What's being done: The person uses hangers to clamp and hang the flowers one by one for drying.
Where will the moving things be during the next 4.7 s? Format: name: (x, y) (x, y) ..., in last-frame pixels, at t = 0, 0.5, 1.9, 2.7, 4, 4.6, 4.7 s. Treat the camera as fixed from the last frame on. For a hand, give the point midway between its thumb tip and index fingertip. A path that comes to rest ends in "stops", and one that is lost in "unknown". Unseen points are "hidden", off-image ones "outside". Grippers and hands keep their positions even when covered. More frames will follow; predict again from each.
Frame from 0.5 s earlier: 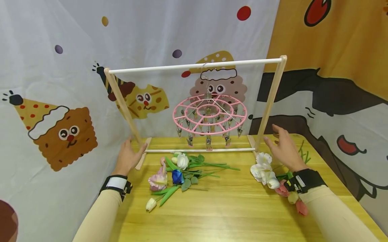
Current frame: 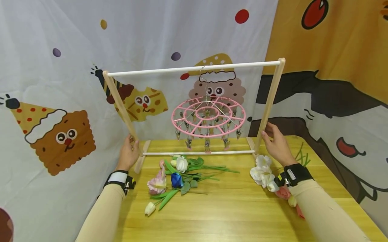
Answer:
wooden rack with white rails: (195, 68) (196, 68) (205, 72) stops
round pink clip hanger: (209, 116) (209, 115) (218, 122) (220, 124) stops
left hand: (134, 137) (136, 138) (138, 144) (138, 147) (136, 149) (139, 155) (138, 156)
right hand: (267, 127) (266, 128) (275, 136) (278, 138) (280, 141) (280, 142) (280, 144)

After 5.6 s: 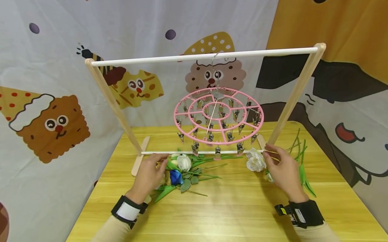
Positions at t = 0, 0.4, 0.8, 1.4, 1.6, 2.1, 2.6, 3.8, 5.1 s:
small peach-pink tulip: (198, 161) (198, 161) (198, 161) (198, 161) (198, 161) (198, 161) (200, 161) (206, 167) (221, 168)
left hand: (170, 159) (185, 166) (195, 171) (203, 175) (203, 175) (194, 170) (188, 165) (199, 167) (216, 155)
right hand: (268, 150) (252, 159) (233, 169) (217, 180) (217, 182) (218, 177) (223, 173) (225, 173) (232, 165)

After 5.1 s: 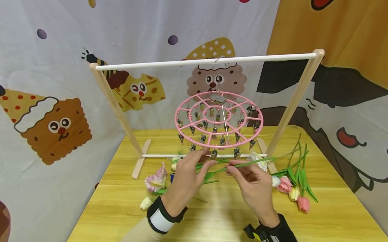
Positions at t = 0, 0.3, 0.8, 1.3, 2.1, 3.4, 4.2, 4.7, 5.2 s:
small peach-pink tulip: (221, 171) (222, 170) (223, 169) (223, 169) (223, 168) (228, 163) (233, 163) (237, 163) (241, 160)
left hand: (216, 157) (222, 157) (224, 157) (221, 157) (218, 156) (220, 156) (226, 156) (227, 156) (227, 163)
right hand: (233, 169) (234, 168) (235, 166) (235, 165) (235, 165) (234, 164) (238, 163) (242, 163) (247, 164)

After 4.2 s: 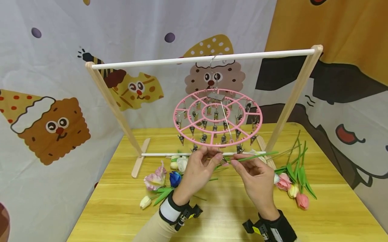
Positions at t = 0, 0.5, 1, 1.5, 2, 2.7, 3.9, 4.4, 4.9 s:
small peach-pink tulip: (229, 162) (236, 162) (241, 159) (244, 161) (242, 153) stops
large pale pink and yellow flower: (155, 179) (155, 179) (155, 179) (155, 179) (155, 179) (155, 179) (155, 167) (158, 170) (167, 170)
left hand: (224, 155) (225, 154) (225, 161) (212, 171) (198, 177) (187, 192) (187, 186) (196, 176) (206, 174)
right hand: (237, 161) (241, 161) (246, 162) (248, 167) (242, 177) (226, 185) (213, 186) (216, 178) (220, 174)

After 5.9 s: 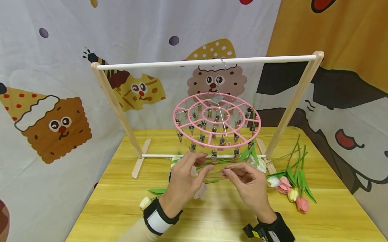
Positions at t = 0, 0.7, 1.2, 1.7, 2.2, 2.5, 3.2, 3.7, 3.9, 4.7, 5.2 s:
large pale pink and yellow flower: (199, 189) (204, 189) (204, 188) (204, 181) (178, 167) (178, 166) (180, 166) (182, 166) (184, 166) (218, 175) (227, 175)
left hand: (213, 164) (227, 156) (224, 155) (218, 154) (219, 156) (220, 156) (222, 156) (225, 155) (224, 154) (211, 168) (194, 175)
right hand: (229, 172) (232, 170) (233, 170) (235, 167) (234, 165) (235, 165) (235, 166) (237, 165) (238, 164) (247, 163) (251, 169)

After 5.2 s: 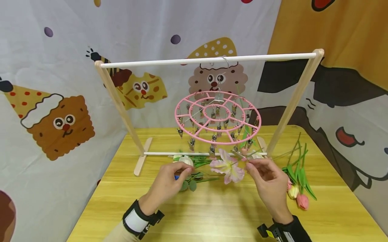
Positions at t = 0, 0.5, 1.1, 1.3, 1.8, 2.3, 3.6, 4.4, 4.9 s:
blue rose: (176, 177) (176, 177) (176, 177) (181, 179) (182, 178) (184, 178) (190, 175) (197, 176) (197, 177)
left hand: (196, 171) (196, 177) (198, 176) (199, 178) (199, 180) (199, 180) (202, 177) (211, 174) (212, 174)
right hand: (252, 166) (238, 175) (218, 174) (216, 174) (215, 176) (215, 179) (230, 175) (232, 170) (231, 169)

